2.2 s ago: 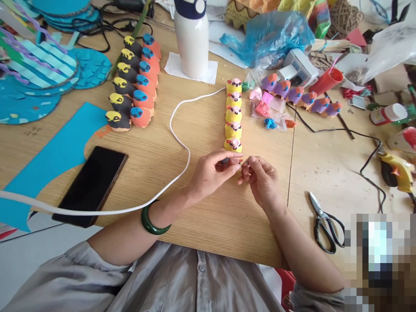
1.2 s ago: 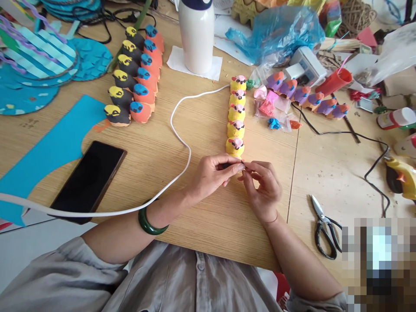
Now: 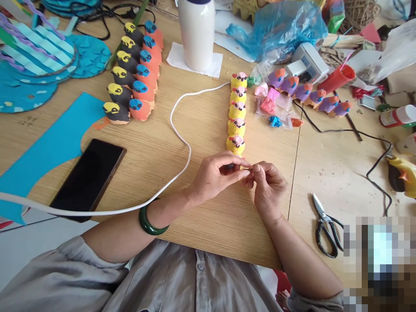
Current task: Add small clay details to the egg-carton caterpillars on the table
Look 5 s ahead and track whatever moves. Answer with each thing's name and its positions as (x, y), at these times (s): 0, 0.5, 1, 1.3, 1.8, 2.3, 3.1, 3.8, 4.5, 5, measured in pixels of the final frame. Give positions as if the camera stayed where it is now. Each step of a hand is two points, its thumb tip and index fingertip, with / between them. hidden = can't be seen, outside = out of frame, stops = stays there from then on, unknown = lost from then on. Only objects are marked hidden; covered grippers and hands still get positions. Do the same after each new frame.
small black clay piece: (250, 168) (249, 166) (249, 169) (247, 165) (242, 167) (246, 165) (245, 166) (243, 166) (243, 160) (243, 162)
left hand: (249, 172)/(251, 168) (246, 168)/(250, 161) (244, 169)/(248, 168) (245, 165)/(246, 165) (244, 160)/(244, 169) (246, 165)/(246, 169) (246, 164)/(245, 171) (245, 163)/(245, 172) (245, 156)/(242, 169) (245, 158)/(237, 175)
right hand: (254, 166)/(252, 176) (255, 165)/(249, 174) (252, 165)/(246, 177) (248, 171)/(248, 165) (245, 172)/(244, 167) (246, 170)/(243, 165) (244, 170)/(244, 168) (245, 170)/(244, 169) (244, 166)/(235, 172) (243, 167)/(239, 174)

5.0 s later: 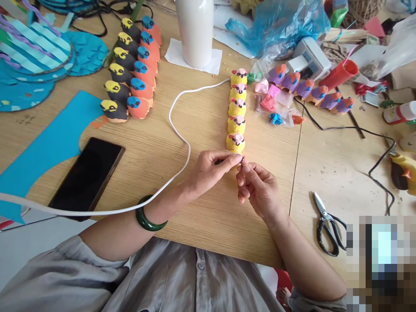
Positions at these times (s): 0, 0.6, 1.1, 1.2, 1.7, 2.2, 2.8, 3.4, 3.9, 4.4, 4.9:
small black clay piece: (243, 159) (244, 161) (245, 162) (245, 162) (246, 165) (245, 163) (246, 165) (251, 165) (249, 167) (249, 162) (242, 160)
left hand: (245, 156)/(237, 173) (246, 159)/(245, 167) (244, 161)/(245, 165) (243, 162)/(245, 165) (242, 165)/(244, 170) (244, 163)/(245, 169) (246, 163)/(245, 164) (245, 157)/(245, 166) (247, 168)/(249, 168) (242, 160)/(248, 157) (242, 159)/(247, 158)
right hand: (243, 165)/(239, 172) (246, 163)/(240, 171) (248, 162)/(240, 170) (250, 161)/(241, 172) (250, 160)/(242, 171) (247, 161)/(244, 172) (254, 159)/(244, 173) (255, 160)/(251, 170) (253, 160)/(246, 175) (253, 160)/(250, 167) (255, 158)/(252, 169)

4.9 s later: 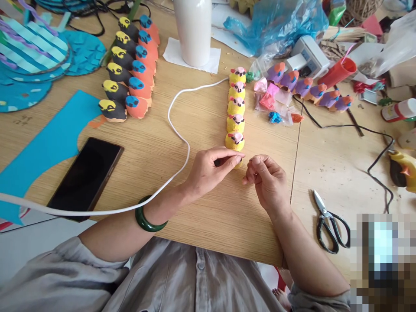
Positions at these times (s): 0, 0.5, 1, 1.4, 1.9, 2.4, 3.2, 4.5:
left hand: (242, 157)/(247, 156) (246, 167)/(248, 166) (245, 164)/(250, 157) (243, 162)/(247, 163) (242, 165)/(246, 161) (242, 165)/(249, 154) (243, 157)/(245, 161) (242, 163)/(246, 163)
right hand: (254, 156)/(252, 167) (248, 159)/(247, 172) (251, 159)/(246, 172) (252, 157)/(244, 169) (247, 160)/(243, 172) (250, 160)/(245, 171) stops

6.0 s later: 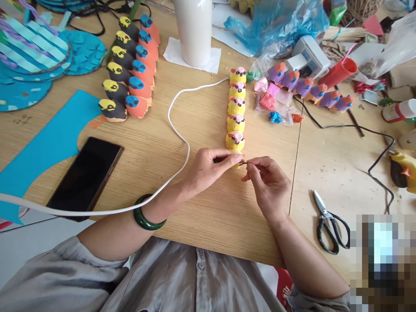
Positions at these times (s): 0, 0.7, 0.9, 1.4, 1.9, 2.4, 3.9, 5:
small black clay piece: (244, 162) (244, 162) (244, 160) (246, 164) (246, 165) (246, 164) (246, 164) (256, 161)
left hand: (246, 156)/(244, 159) (245, 158)/(242, 168) (246, 154)/(240, 169) (250, 158)/(240, 172) (247, 157)/(238, 173) (249, 158)/(243, 169) (249, 159)/(244, 167) (240, 149)/(244, 159)
right hand: (247, 165)/(247, 164) (243, 170)/(245, 158) (235, 175)/(247, 157) (244, 172)/(246, 158) (244, 170)/(246, 159) (247, 170)/(248, 158) (246, 170)/(247, 163) (259, 159)/(250, 168)

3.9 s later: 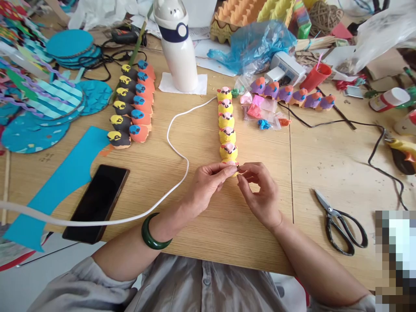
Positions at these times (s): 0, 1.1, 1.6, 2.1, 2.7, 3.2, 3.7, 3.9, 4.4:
small black clay piece: (239, 171) (247, 167) (241, 169) (248, 167) (241, 173) (240, 167) stops
left hand: (239, 166)/(237, 173) (230, 158)/(236, 166) (239, 171)/(241, 170) (233, 162)/(237, 162) (245, 178)/(245, 175) (236, 170)/(242, 164) (232, 163)/(237, 159) (233, 164)/(238, 160) (236, 164)/(240, 154)
right hand: (239, 176)/(238, 170) (248, 164)/(243, 174) (246, 166)/(238, 182) (248, 162)/(245, 176) (241, 167)/(244, 184) (243, 165)/(241, 173) (268, 152)/(262, 163) (268, 150)/(264, 159) (244, 166)/(241, 175)

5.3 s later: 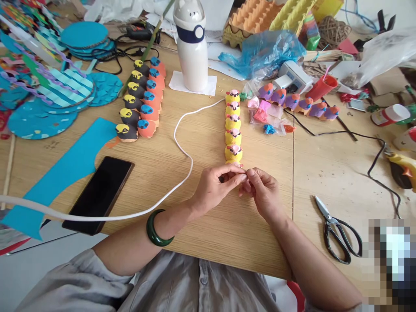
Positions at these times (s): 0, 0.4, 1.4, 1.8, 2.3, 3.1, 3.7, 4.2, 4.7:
small black clay piece: (246, 172) (243, 170) (243, 169) (239, 167) (245, 171) stops
left hand: (247, 175)/(248, 175) (244, 172)/(247, 165) (243, 171)/(247, 164) (238, 164)/(244, 165) (245, 173)/(247, 172) (246, 169)/(246, 174) (242, 165)/(245, 165) (244, 169)/(245, 167) (245, 170)/(245, 169)
right hand: (248, 168)/(247, 186) (246, 169)/(244, 176) (248, 169)/(245, 174) (251, 167)/(248, 176) (247, 168)/(241, 177) (246, 171)/(246, 180) (247, 167)/(243, 177) stops

